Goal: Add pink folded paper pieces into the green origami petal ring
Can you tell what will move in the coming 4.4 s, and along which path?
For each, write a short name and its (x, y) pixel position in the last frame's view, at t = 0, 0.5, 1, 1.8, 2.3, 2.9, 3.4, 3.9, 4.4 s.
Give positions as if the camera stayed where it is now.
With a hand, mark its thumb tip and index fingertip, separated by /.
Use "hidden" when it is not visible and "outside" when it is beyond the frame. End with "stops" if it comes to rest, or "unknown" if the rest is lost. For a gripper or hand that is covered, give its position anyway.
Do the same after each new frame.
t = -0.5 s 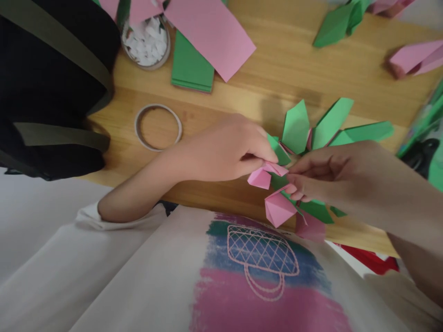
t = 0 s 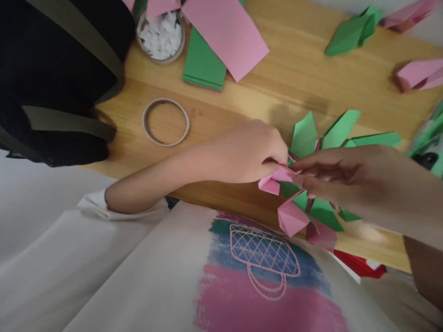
green origami petal ring: (315, 171) (318, 171) (321, 171) (335, 174) (306, 216) (313, 200) (315, 176) (318, 143) (305, 133)
pink folded paper petal: (276, 179) (281, 182) (281, 181) (293, 178) (271, 254) (275, 242) (312, 230) (320, 194) (312, 183)
left hand: (275, 166)/(266, 185) (280, 170)/(272, 185) (279, 171)/(267, 185) (294, 163)/(276, 179) (273, 218)/(251, 228) (279, 211)/(260, 219) (303, 205)/(294, 208) (311, 176)/(317, 173) (304, 163)/(317, 156)

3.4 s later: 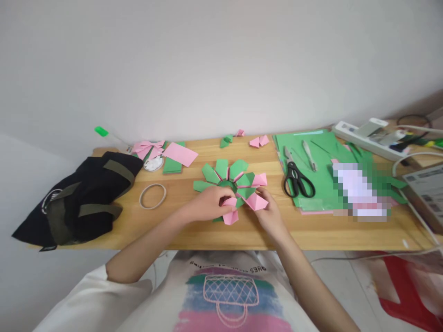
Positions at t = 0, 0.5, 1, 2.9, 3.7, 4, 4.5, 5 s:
green origami petal ring: (227, 187) (225, 174) (217, 173) (214, 177) stops
pink folded paper petal: (230, 212) (227, 190) (221, 187) (218, 185) stops
left hand: (231, 206)/(225, 209) (228, 189)/(232, 187) (224, 185)/(229, 180) (224, 182)/(227, 168) (225, 180)/(228, 169) (223, 181)/(227, 168) (220, 171)/(225, 166) (224, 171)/(229, 170)
right hand: (246, 200)/(249, 189) (250, 188)/(257, 172) (237, 172)/(235, 166) (252, 185)/(248, 181) (231, 176)/(228, 178) (228, 178)/(228, 183) (229, 178)/(223, 180) (229, 179)/(227, 181)

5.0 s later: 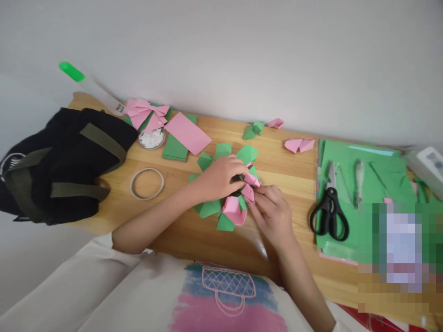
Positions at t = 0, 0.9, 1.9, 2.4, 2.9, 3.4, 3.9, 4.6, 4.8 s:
pink folded paper petal: (235, 211) (235, 211) (228, 206) (226, 207) (235, 215) (258, 208) (258, 211) (250, 201) (246, 198)
left hand: (242, 181)/(249, 183) (243, 181)/(248, 180) (225, 213)/(228, 209) (224, 212)/(227, 209) (200, 216)/(210, 214) (194, 206)/(190, 182) (193, 208)/(195, 187) (237, 215)/(237, 211) (230, 204)/(234, 205)
right hand: (248, 197)/(244, 199) (247, 199)/(244, 200) (247, 203)/(247, 201) (232, 229)/(221, 208) (235, 228)/(230, 221) (254, 225)/(250, 222) (253, 219)/(251, 212) (249, 211)/(243, 198) (248, 208)/(240, 190)

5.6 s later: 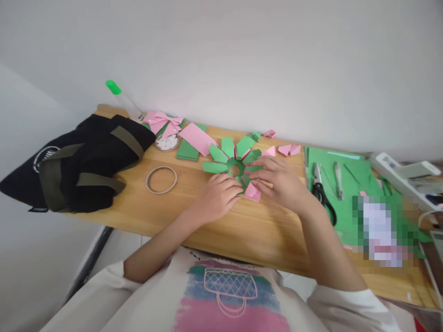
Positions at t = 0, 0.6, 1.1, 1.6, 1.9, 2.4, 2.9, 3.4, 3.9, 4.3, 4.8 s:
green origami petal ring: (235, 169) (241, 180) (241, 178) (242, 178) (247, 178) (248, 183) (248, 183) (247, 184) (248, 183) stops
pink folded paper petal: (253, 192) (242, 201) (240, 193) (246, 200) (254, 207) (264, 215) (264, 217) (261, 211) (270, 216) (272, 215) (273, 217)
left hand: (241, 194)/(243, 194) (226, 202)/(235, 207) (239, 208)/(236, 199) (241, 203)/(243, 200) (248, 208)/(249, 207) (254, 220)/(248, 217) (255, 222)/(249, 218) (259, 212)/(251, 211) (254, 204)/(257, 209) (257, 205)/(262, 211) (263, 206)/(260, 215)
right hand: (254, 181)/(248, 180) (248, 191)/(247, 197) (239, 189)/(240, 195) (252, 191)/(248, 197) (265, 199)/(257, 201) (262, 217)/(260, 213) (259, 217)/(262, 220) (263, 215)/(262, 215) (276, 219)/(271, 212) stops

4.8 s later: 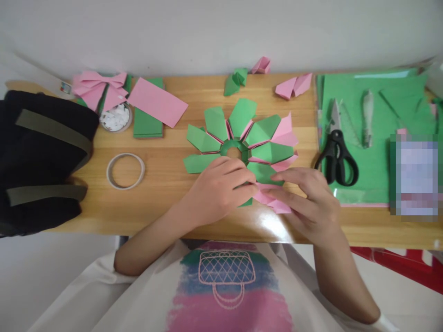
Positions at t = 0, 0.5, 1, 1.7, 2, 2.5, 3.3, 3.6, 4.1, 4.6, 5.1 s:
pink folded paper petal: (270, 196) (273, 196) (280, 191) (280, 192) (279, 191) (269, 182) (275, 178) (272, 178) stops
left hand: (253, 186)/(253, 194) (256, 178)/(255, 187) (256, 180)/(264, 187) (252, 181)/(263, 184) (253, 181)/(263, 179) (256, 177)/(262, 174) (256, 203)/(261, 166) (242, 187)/(250, 177) (237, 179)/(249, 175) (243, 184)/(249, 180) (244, 180)/(249, 185)
right hand: (273, 194)/(266, 194) (275, 190)/(266, 191) (282, 191)/(288, 175) (291, 198)/(287, 191) (285, 194)/(279, 186) (269, 189)/(273, 167) (264, 181)/(261, 178) (260, 181)/(259, 183) stops

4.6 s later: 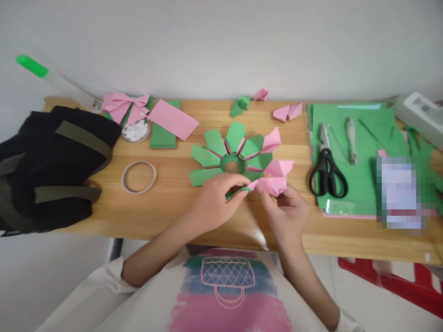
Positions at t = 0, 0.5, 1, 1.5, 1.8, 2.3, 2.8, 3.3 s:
green origami petal ring: (233, 166) (232, 166) (232, 167) (229, 174) stops
pink folded paper petal: (271, 185) (271, 188) (277, 184) (280, 189) (272, 203) stops
thin white tape roll: (139, 177) (139, 177) (139, 177) (137, 179) (176, 248) (202, 310) (194, 299) (195, 303)
left hand: (246, 190)/(251, 187) (247, 187)/(252, 192) (231, 186)/(235, 186) (150, 190)/(155, 189) (167, 264)/(172, 253) (195, 319)/(210, 306) (195, 313)/(208, 283) (202, 302)/(215, 260)
right hand: (259, 188)/(260, 192) (259, 189)/(260, 192) (264, 187)/(264, 181) (261, 199)/(266, 193) (248, 242)/(251, 227) (228, 272)/(217, 272) (223, 253)/(217, 251) (221, 284)/(204, 277)

